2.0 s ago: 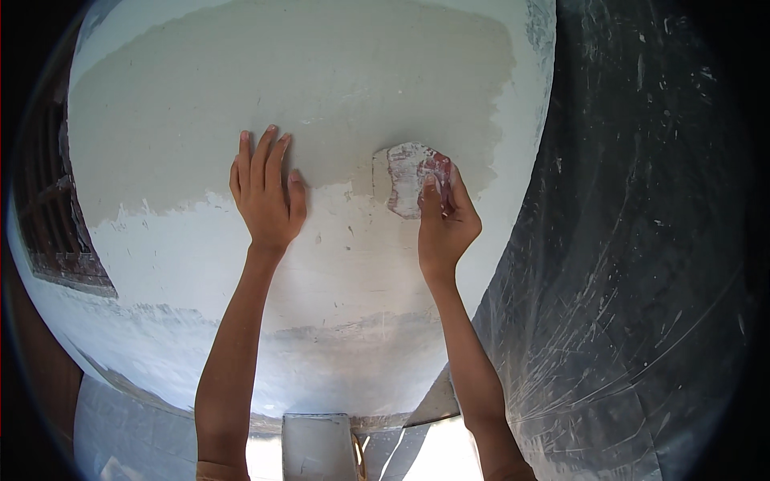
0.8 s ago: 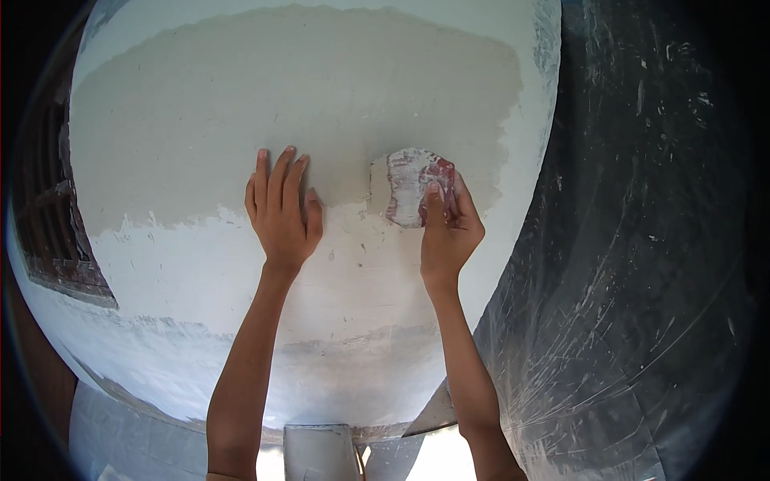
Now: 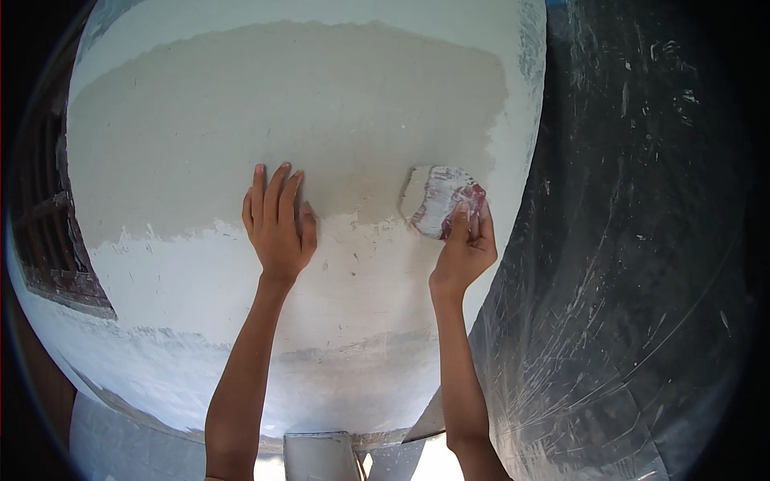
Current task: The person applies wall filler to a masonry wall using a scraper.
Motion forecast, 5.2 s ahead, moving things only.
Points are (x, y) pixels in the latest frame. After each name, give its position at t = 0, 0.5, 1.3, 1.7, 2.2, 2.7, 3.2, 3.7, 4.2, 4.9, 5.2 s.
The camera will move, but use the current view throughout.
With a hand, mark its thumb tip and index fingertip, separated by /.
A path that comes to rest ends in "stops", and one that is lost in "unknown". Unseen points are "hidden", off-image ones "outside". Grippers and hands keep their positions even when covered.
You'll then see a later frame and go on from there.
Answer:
filler-coated red scraper: (440, 201) (417, 204) (441, 193) (442, 196) (401, 202) (398, 194) (413, 199) (466, 219) (396, 323) (339, 473) outside
left hand: (298, 206)/(294, 173) (293, 207)/(289, 175) (298, 207)/(293, 174) (301, 207)/(297, 175) (296, 207)/(291, 172) (292, 207)/(288, 173) (296, 205)/(290, 171) (284, 224)/(278, 187) (210, 314)/(198, 285) (253, 465)/(243, 455) outside
right hand: (457, 210)/(470, 195) (443, 211)/(455, 197) (453, 201)/(462, 188) (454, 203)/(464, 189) (431, 206)/(445, 191) (424, 200)/(435, 183) (433, 204)/(444, 189) (488, 225)/(498, 213) (413, 329)/(428, 313) (345, 472)/(352, 463) outside

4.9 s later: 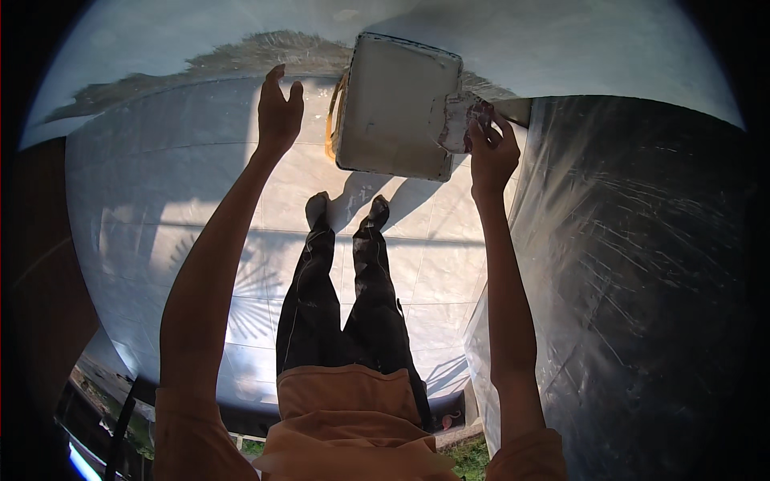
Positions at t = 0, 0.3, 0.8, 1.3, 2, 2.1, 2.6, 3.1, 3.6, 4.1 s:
filler-coated red scraper: (460, 121) (410, 144) (390, 151) (383, 163) (385, 165) (389, 162) (415, 139) (597, 32) hidden hidden
left hand: (300, 81)/(284, 65) (330, 142)/(321, 135) (344, 157)/(342, 148) (346, 156)/(342, 146) (345, 158)/(342, 148) (345, 157)/(342, 148) (339, 147)/(328, 132) outside unknown
right hand: (476, 123)/(488, 114) (418, 146)/(422, 134) (401, 155)/(399, 145) (394, 161)/(390, 152) (396, 160)/(392, 150) (399, 156)/(395, 146) (432, 132)/(430, 128) (629, 61)/(615, 49) unknown

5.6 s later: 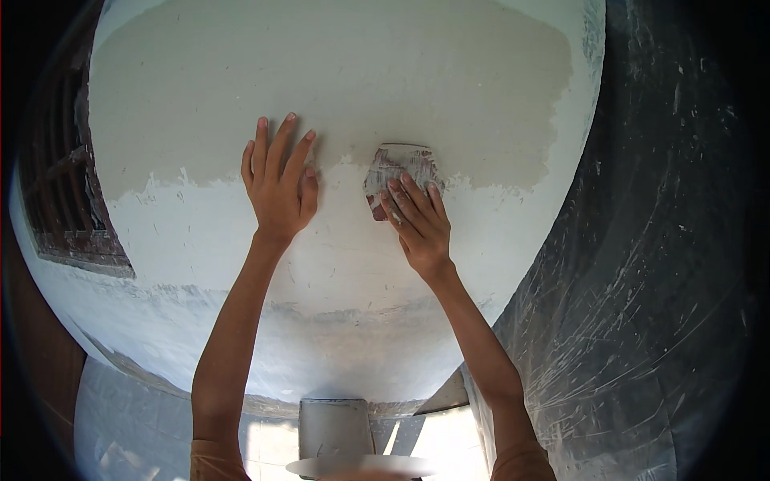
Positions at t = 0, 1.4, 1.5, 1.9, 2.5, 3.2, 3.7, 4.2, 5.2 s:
filler-coated red scraper: (403, 178) (431, 165) (462, 166) (472, 174) (454, 170) (434, 158) (475, 157) (445, 155) (500, 182)
left hand: (303, 167)/(307, 130) (312, 144)/(313, 106) stops
right hand: (389, 213)/(378, 199) (453, 173)/(476, 143) (478, 174)/(499, 150) (484, 181)/(505, 160) (477, 180)/(500, 158) (462, 166)/(485, 142) (483, 162)/(502, 141) (464, 164)/(483, 138) (515, 185)/(530, 169)

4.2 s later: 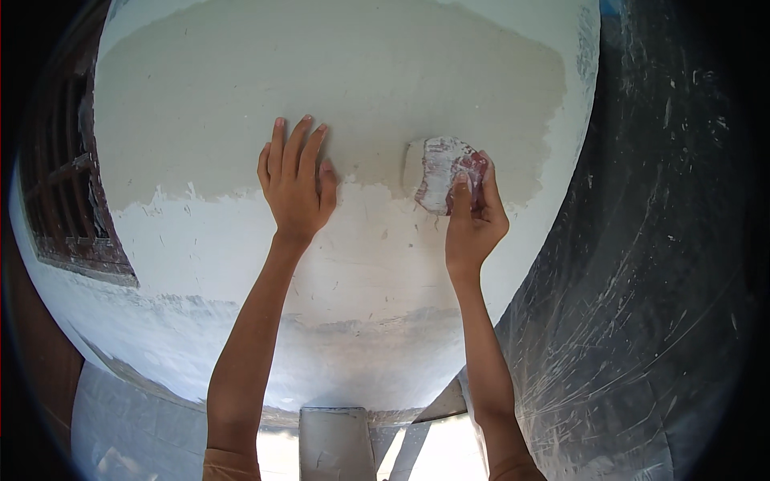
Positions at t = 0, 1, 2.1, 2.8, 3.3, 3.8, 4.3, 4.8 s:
filler-coated red scraper: (443, 174) (496, 199) (437, 183) (428, 161) (465, 139) (491, 111) (427, 108) (412, 124)
right hand: (461, 183)/(480, 158) (510, 202)/(525, 186) (471, 191)/(489, 172) (460, 166)/(478, 144) (486, 144)/(505, 125) (506, 114)/(522, 93) (450, 92)/(450, 63) (433, 117)/(426, 86)

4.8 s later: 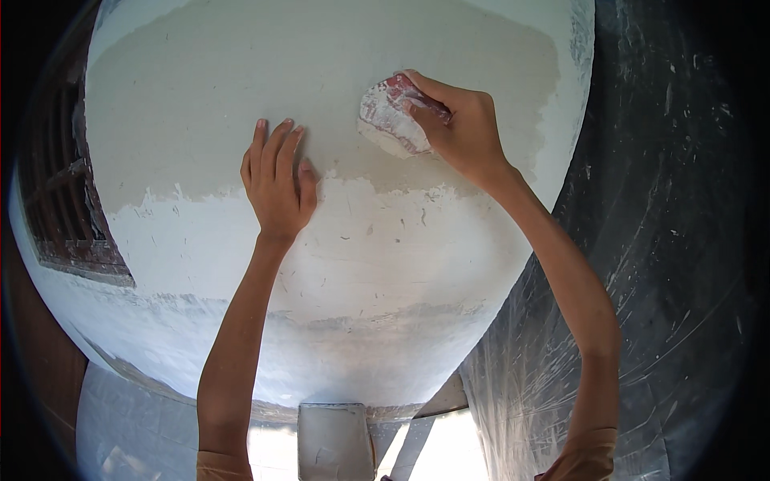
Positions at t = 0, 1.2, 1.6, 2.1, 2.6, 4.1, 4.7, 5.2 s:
filler-coated red scraper: (397, 115) (416, 164) (412, 151) (470, 163) (508, 180) (439, 152) (463, 149) (486, 135)
right hand: (418, 107)/(411, 75) (444, 167)/(461, 147) (444, 156)/(460, 135) (495, 168)/(510, 153) (515, 184)/(530, 169) (464, 157)/(480, 139) (485, 155)/(499, 139) (499, 138)/(515, 125)

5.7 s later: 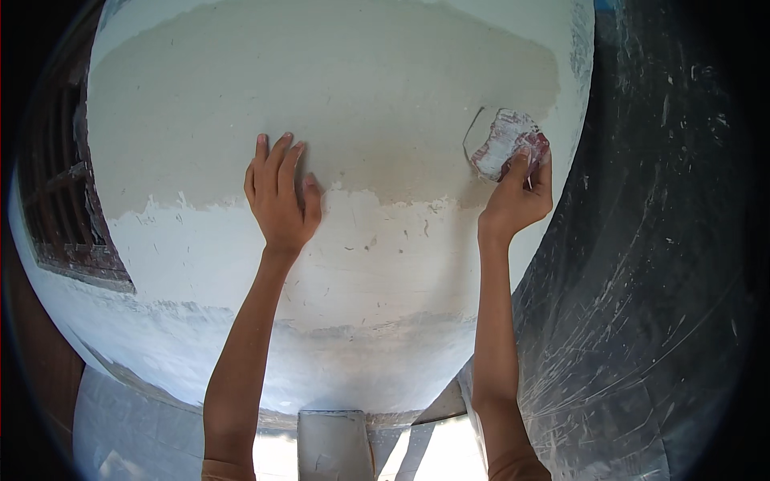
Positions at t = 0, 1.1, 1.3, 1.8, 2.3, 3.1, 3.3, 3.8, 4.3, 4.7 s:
filler-coated red scraper: (504, 144) (411, 184) (498, 195) (514, 194) (449, 179) (471, 161) (423, 152) (478, 191) (474, 186) (486, 188)
left hand: (303, 176)/(298, 143) (302, 174)/(293, 143) (302, 178)/(293, 146) (307, 176)/(296, 144) (300, 178)/(290, 143) (302, 178)/(291, 142) (302, 178)/(292, 142) (304, 179)/(297, 141) (303, 176)/(296, 138) (281, 185)/(279, 144)
right hand: (516, 148)/(530, 134) (447, 192)/(464, 173) (502, 199)/(517, 185) (521, 201)/(535, 188) (470, 186)/(486, 169) (487, 168)/(500, 154) (448, 155)/(458, 141) (494, 198)/(506, 188) (491, 189)/(505, 180) (510, 194)/(524, 182)

